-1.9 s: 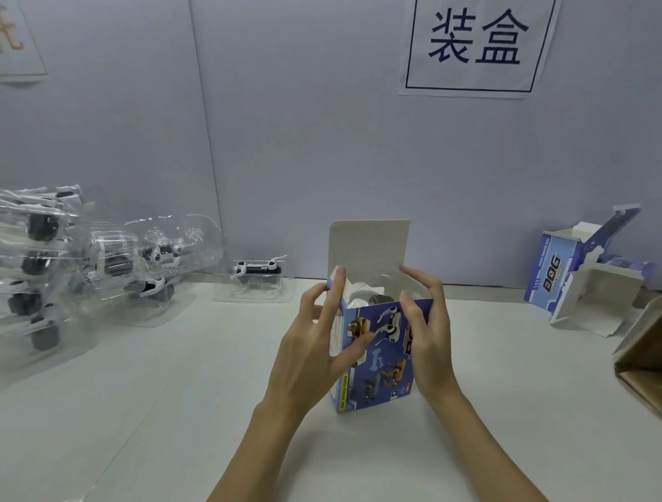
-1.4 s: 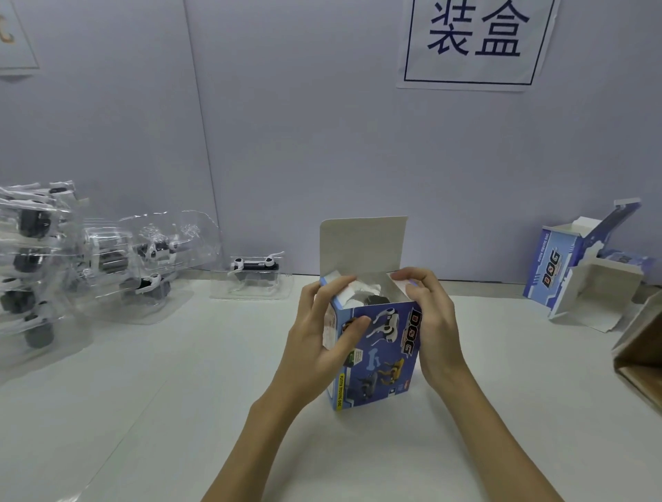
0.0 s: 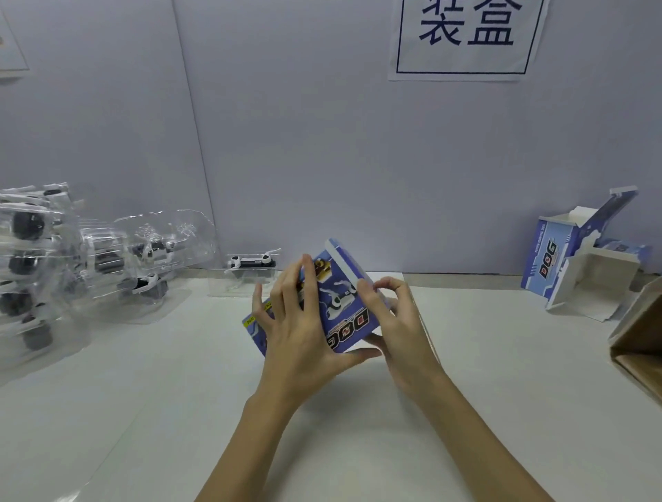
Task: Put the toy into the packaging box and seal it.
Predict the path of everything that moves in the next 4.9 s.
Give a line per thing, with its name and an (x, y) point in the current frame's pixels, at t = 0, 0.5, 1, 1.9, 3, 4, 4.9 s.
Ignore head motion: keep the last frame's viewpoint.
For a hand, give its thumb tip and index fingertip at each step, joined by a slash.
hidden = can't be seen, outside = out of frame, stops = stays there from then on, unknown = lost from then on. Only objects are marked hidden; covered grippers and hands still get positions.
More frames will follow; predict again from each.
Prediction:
blue DOG box with toy inside: (323, 303) (318, 316) (321, 316) (320, 313) (315, 305) (306, 302) (303, 301)
left hand: (378, 340)/(310, 260) (362, 350)/(326, 268) (364, 350)/(329, 269) (360, 346)/(326, 268) (359, 331)/(313, 259) (353, 321)/(328, 262) (352, 316)/(326, 272)
right hand: (364, 289)/(366, 285) (365, 291)/(367, 256) (366, 292)/(366, 258) (362, 295)/(361, 256) (350, 304)/(358, 264) (365, 303)/(353, 265) (352, 299)/(348, 265)

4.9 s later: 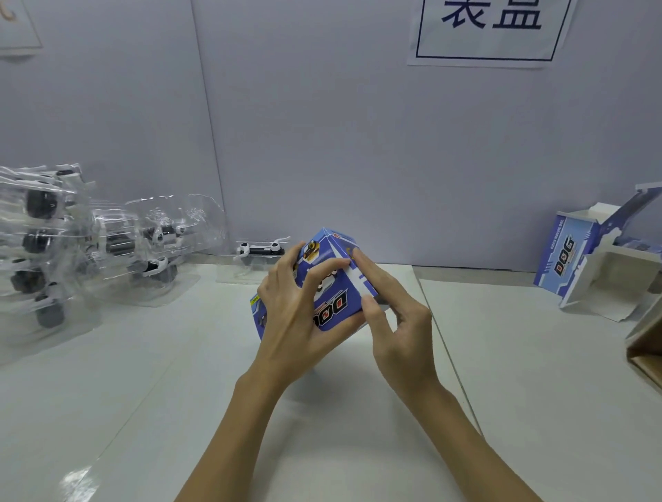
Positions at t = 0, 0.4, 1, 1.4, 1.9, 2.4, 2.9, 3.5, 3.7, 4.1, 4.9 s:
blue DOG box with toy inside: (316, 288) (315, 287) (315, 287) (317, 288) (330, 291) (354, 302) (340, 289) (351, 282) (347, 284) (355, 320) hidden
left hand: (365, 305)/(339, 259) (363, 305)/(340, 258) (363, 301)/(317, 246) (363, 298)/(318, 245) (377, 315)/(347, 253) (377, 325)/(342, 269) (290, 269)/(294, 298) (317, 282)/(317, 277) (313, 284)/(318, 282) (327, 288)/(327, 286) (356, 321)/(349, 326)
right hand: (366, 287)/(362, 253) (367, 287)/(364, 253) (350, 298)/(358, 255) (350, 296)/(361, 252) (363, 285)/(370, 247) (389, 281)/(396, 243) (383, 305)/(392, 260) (404, 279)/(397, 264) (394, 283)/(383, 278) (409, 312)/(408, 334) (527, 288)/(535, 279)

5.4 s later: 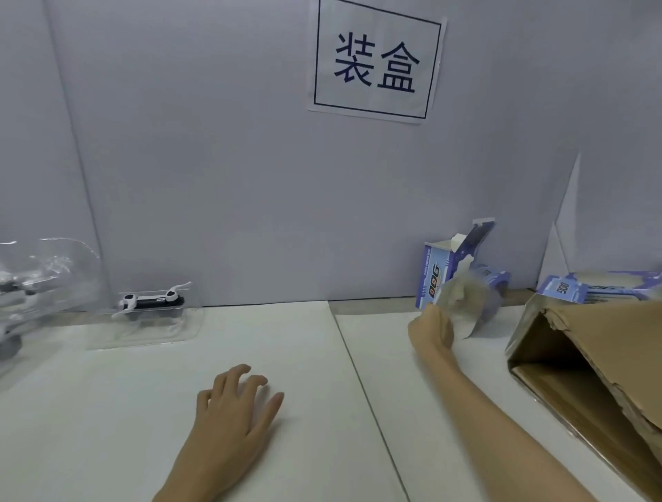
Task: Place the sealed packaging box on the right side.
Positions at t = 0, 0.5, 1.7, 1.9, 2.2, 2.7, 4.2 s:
blue DOG window box: (471, 298) (280, 328) (278, 394) (276, 395) (273, 400) (276, 403) (272, 398)
left hand: (274, 392)/(271, 380) (284, 404)/(243, 331) (247, 353)/(212, 289) (245, 351)/(217, 291) (244, 353)/(222, 299) (256, 355)/(245, 337) (231, 341)/(234, 318)
right hand: (425, 324)/(424, 319) (270, 348)/(269, 311) (313, 328)/(337, 282) (299, 328)/(316, 279) (300, 323)/(293, 306) (300, 324)/(291, 309) (309, 331)/(301, 308)

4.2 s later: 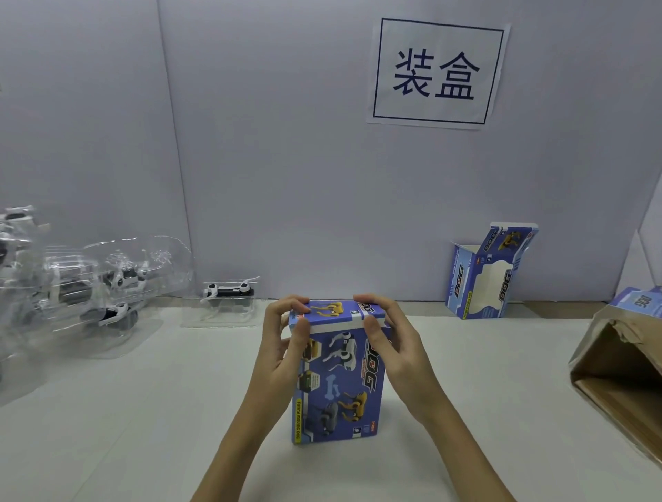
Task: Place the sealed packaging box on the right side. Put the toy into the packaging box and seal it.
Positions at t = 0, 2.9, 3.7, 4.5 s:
blue DOG window box: (337, 375) (299, 339) (277, 319) (308, 328)
robot dog toy in clear plastic tray: hidden (238, 242) (356, 366) (355, 378)
left hand: (310, 322)/(305, 307) (295, 372)/(292, 330) (262, 345)/(246, 309) (279, 355)/(293, 330)
right hand: (369, 322)/(362, 302) (259, 267)/(247, 249) (354, 374)/(359, 336) (355, 376)/(364, 339)

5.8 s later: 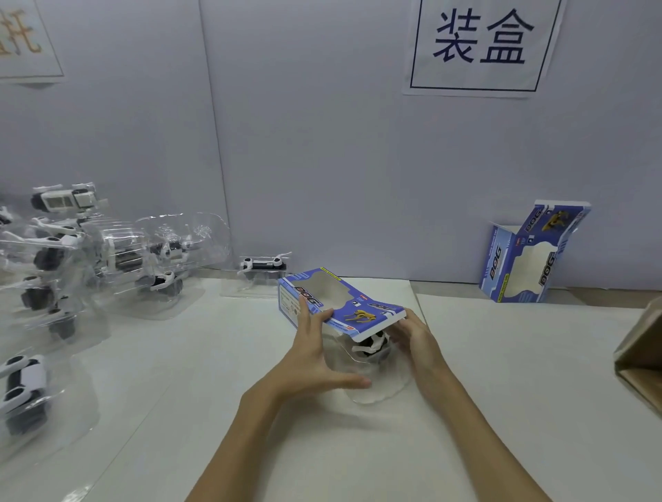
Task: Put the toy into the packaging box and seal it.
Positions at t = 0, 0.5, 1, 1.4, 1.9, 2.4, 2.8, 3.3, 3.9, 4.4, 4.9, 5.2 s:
blue DOG window box: (333, 304) (348, 306) (373, 321) (370, 342) (367, 347) (369, 345) (368, 344) (340, 311) (340, 318) (340, 320) (335, 318) (337, 306)
robot dog toy in clear plastic tray: (369, 350) (345, 295) (373, 290) (368, 286) (368, 293) hidden hidden hidden hidden hidden hidden hidden
left hand: (369, 381)/(337, 307) (319, 321)/(328, 305) (368, 316)/(336, 264) (357, 302)/(333, 257) (345, 289)/(351, 291) (345, 289)/(331, 265) (346, 297)/(338, 272) (379, 346)/(349, 275) (373, 352)/(353, 282) (374, 353)/(359, 286) (372, 350)/(355, 284) (374, 337)/(343, 273)
right hand: (392, 323)/(377, 314) (387, 317)/(381, 317) (413, 284)/(421, 278) (381, 300)/(413, 253) (407, 289)/(387, 289) (417, 289)/(402, 275) (381, 302)/(397, 286) (383, 297)/(394, 284) (389, 305)/(392, 274) (387, 309)/(390, 277) (379, 307)/(381, 271) (384, 304)/(390, 274)

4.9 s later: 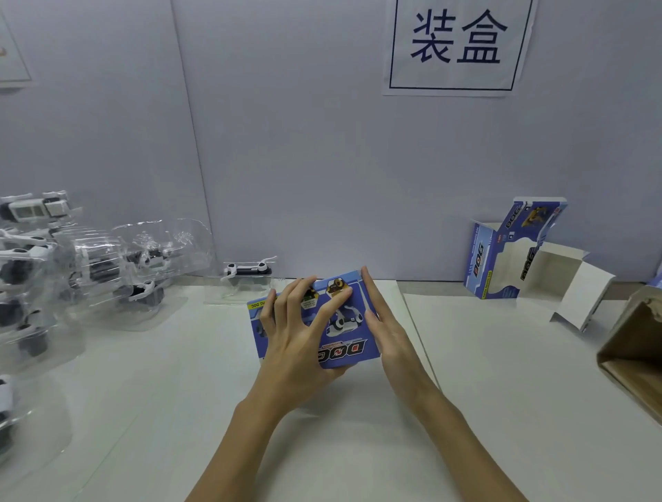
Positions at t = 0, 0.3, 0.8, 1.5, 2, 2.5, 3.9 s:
blue DOG window box: (319, 322) (319, 311) (322, 310) (322, 308) (315, 309) (302, 318) (288, 319)
left hand: (358, 353)/(338, 286) (359, 341)/(325, 276) (367, 340)/(330, 276) (365, 339)/(325, 277) (366, 342)/(338, 284) (363, 342)/(347, 306) (354, 331)/(336, 303)
right hand: (363, 310)/(364, 273) (367, 307)/(372, 275) (373, 308)/(374, 275) (370, 308)/(370, 271) (363, 310)/(362, 272) (351, 325)/(345, 285) (344, 316)/(340, 281)

